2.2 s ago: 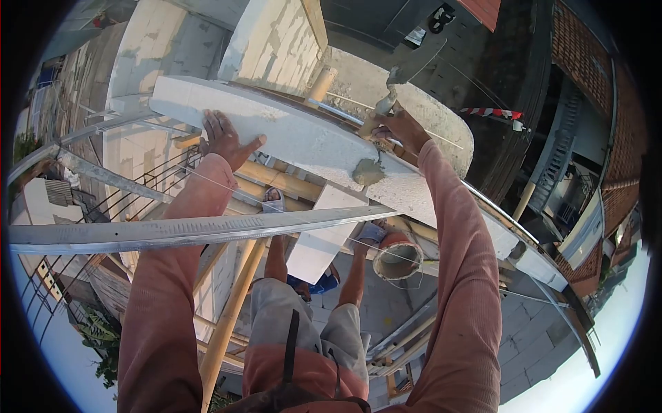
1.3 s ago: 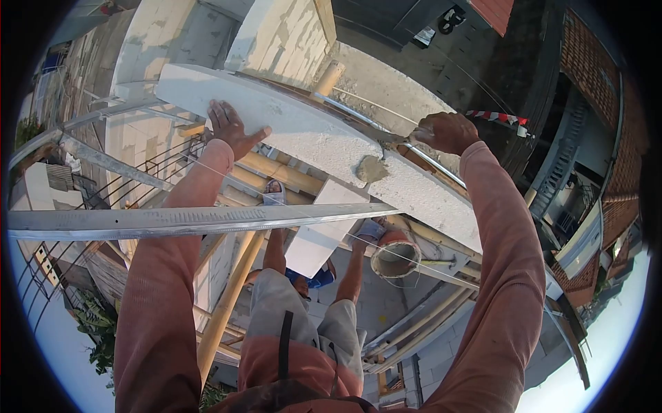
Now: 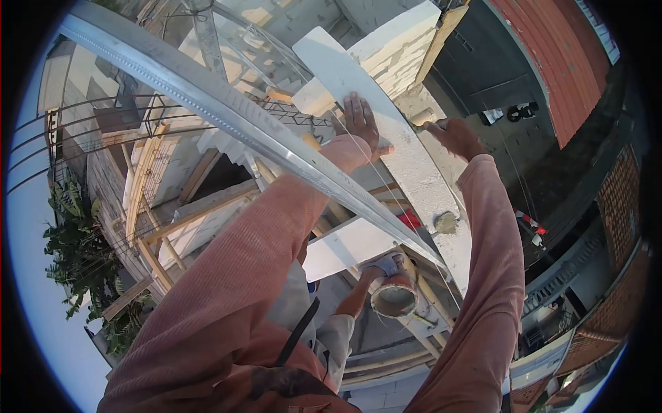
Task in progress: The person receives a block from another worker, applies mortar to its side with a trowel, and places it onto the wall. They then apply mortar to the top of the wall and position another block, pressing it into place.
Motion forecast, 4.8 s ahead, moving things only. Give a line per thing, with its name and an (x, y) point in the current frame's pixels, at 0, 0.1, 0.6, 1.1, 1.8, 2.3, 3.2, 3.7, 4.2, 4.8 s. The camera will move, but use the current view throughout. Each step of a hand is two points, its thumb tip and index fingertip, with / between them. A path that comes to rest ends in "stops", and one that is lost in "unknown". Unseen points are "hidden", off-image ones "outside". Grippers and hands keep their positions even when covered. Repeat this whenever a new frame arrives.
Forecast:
wooden-handled trowel: (424, 127) (418, 117) (475, 70) (427, 98) (453, 83) (447, 79) (441, 89) (451, 83) (456, 90) (449, 94)
left hand: (390, 149)/(361, 100) (389, 149)/(360, 101) (393, 149)/(378, 148) (400, 156)/(374, 146) (411, 168)/(366, 143) (410, 168)/(364, 143) (392, 114)/(335, 108) stops
right hand: (430, 126)/(443, 141) (438, 128)/(450, 144) (451, 89)/(453, 91) (428, 89)/(426, 91) (442, 79)/(441, 83) (434, 78)/(433, 83) (435, 81)/(434, 86) (431, 84)/(431, 91) (438, 88)/(436, 97) (432, 94)/(430, 102)

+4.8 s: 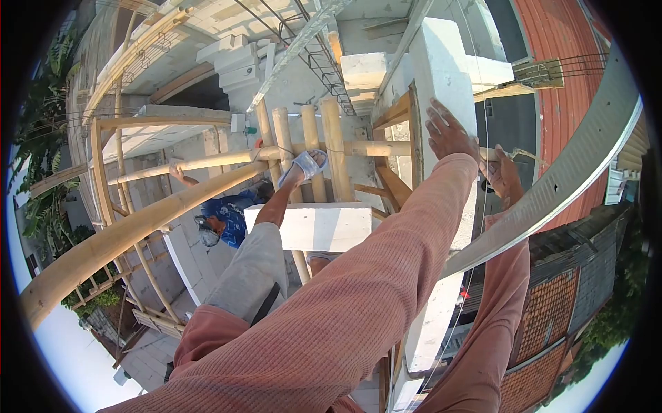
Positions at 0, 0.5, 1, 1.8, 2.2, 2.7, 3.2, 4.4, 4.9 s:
wooden-handled trowel: (509, 155) (510, 160) (551, 191) (535, 257) (532, 261) (507, 360) outside (317, 319) (328, 293)
left hand: (472, 139)/(430, 101) (472, 140)/(430, 101) (470, 138)/(427, 98) (407, 33)/(408, 26) (412, 37)/(411, 28) (421, 96)/(428, 82) (446, 164)/(474, 151) (425, 118)/(446, 114) (424, 107)/(443, 98)
right hand: (497, 145)/(488, 149) (497, 151)/(488, 157) (537, 182)/(526, 184) (535, 253)/(523, 251) (536, 258)/(525, 255) (513, 357)/(509, 346) outside (314, 331)/(309, 327) (315, 337)/(310, 330)

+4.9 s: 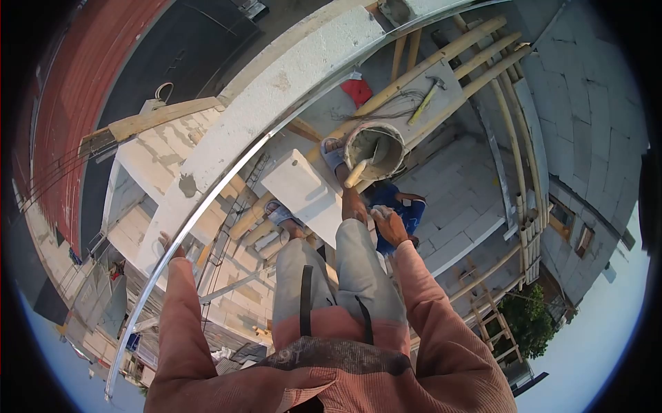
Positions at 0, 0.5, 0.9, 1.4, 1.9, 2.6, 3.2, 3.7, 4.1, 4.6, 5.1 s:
left hand: (173, 234)/(161, 229) (204, 254)/(196, 246) (231, 281)/(231, 272) (226, 285)/(225, 271) (224, 291)/(224, 276) (223, 292)/(220, 279) (230, 289)/(225, 274) (226, 294)/(223, 278) (221, 298)/(223, 282) (216, 285)/(228, 275) (285, 288)/(272, 265)
right hand: (372, 213)/(374, 212) (361, 301)/(365, 299) (342, 283)/(348, 274) (346, 285)/(348, 279) (349, 286)/(354, 278) (343, 285)/(351, 274) (346, 274)/(357, 261) (334, 283)/(344, 268) (339, 271)/(340, 265) (371, 289)/(376, 278) (378, 275)/(377, 268)

